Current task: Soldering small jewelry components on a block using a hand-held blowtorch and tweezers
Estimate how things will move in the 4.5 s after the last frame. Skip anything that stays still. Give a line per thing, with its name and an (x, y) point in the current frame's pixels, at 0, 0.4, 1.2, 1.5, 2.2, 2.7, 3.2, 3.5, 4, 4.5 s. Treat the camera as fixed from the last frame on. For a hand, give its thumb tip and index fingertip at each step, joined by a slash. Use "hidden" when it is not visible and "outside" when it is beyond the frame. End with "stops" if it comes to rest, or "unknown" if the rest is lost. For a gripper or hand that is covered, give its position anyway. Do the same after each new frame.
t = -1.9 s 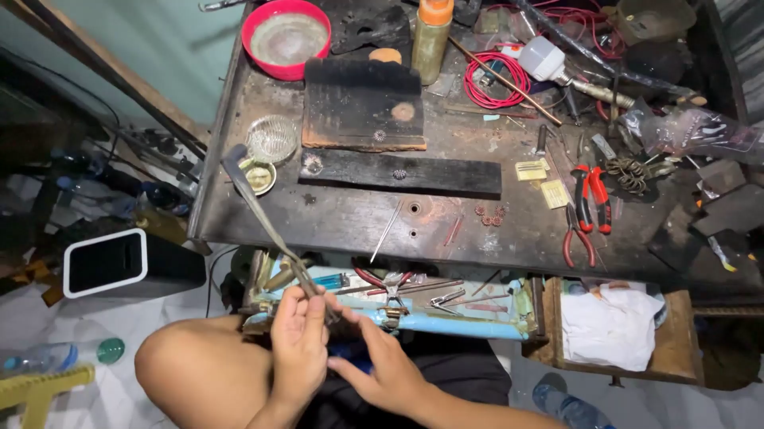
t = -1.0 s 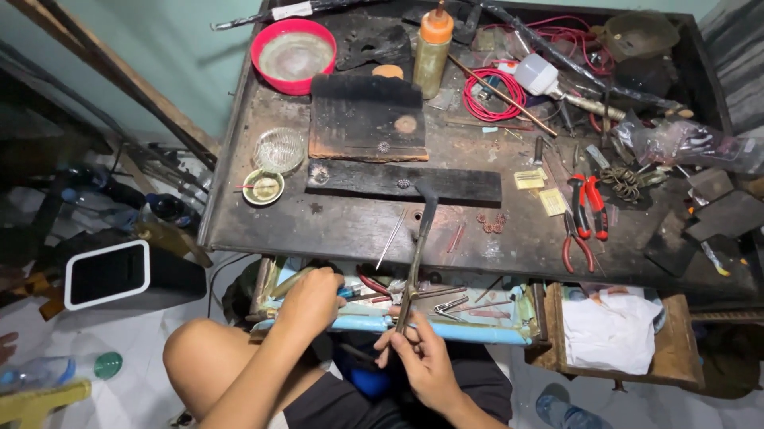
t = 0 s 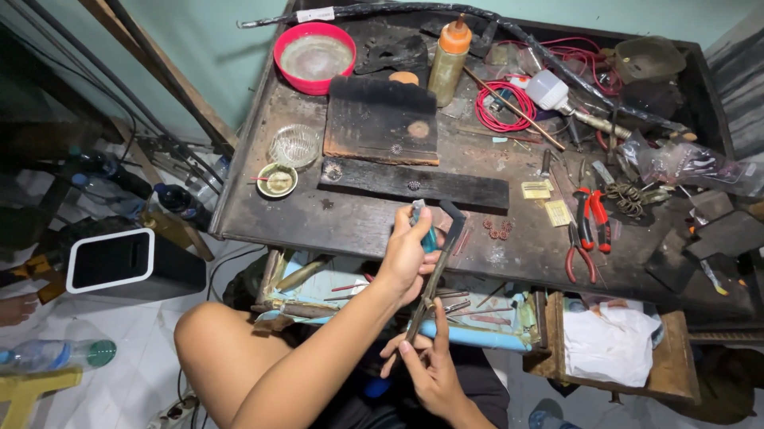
hand-held blowtorch with bent nozzle: (433, 281) (432, 280) (383, 263) (372, 260) (372, 256) stops
blue lighter: (425, 231) (432, 237) (325, 284) stops
metal tweezers: (399, 237) (399, 237) (399, 237) (399, 237) (457, 204) (447, 190) (447, 195) stops
left hand: (427, 209)/(425, 218) (428, 215)/(438, 239) (368, 293)/(370, 284) (362, 289)/(361, 264) (364, 280)/(368, 269) (368, 280)/(364, 269) stops
right hand: (404, 348)/(440, 302) (401, 346)/(437, 300) (365, 334)/(387, 276) (391, 278)/(388, 249) (455, 237)/(459, 217) (461, 206)/(459, 199) (460, 207)/(458, 201) stops

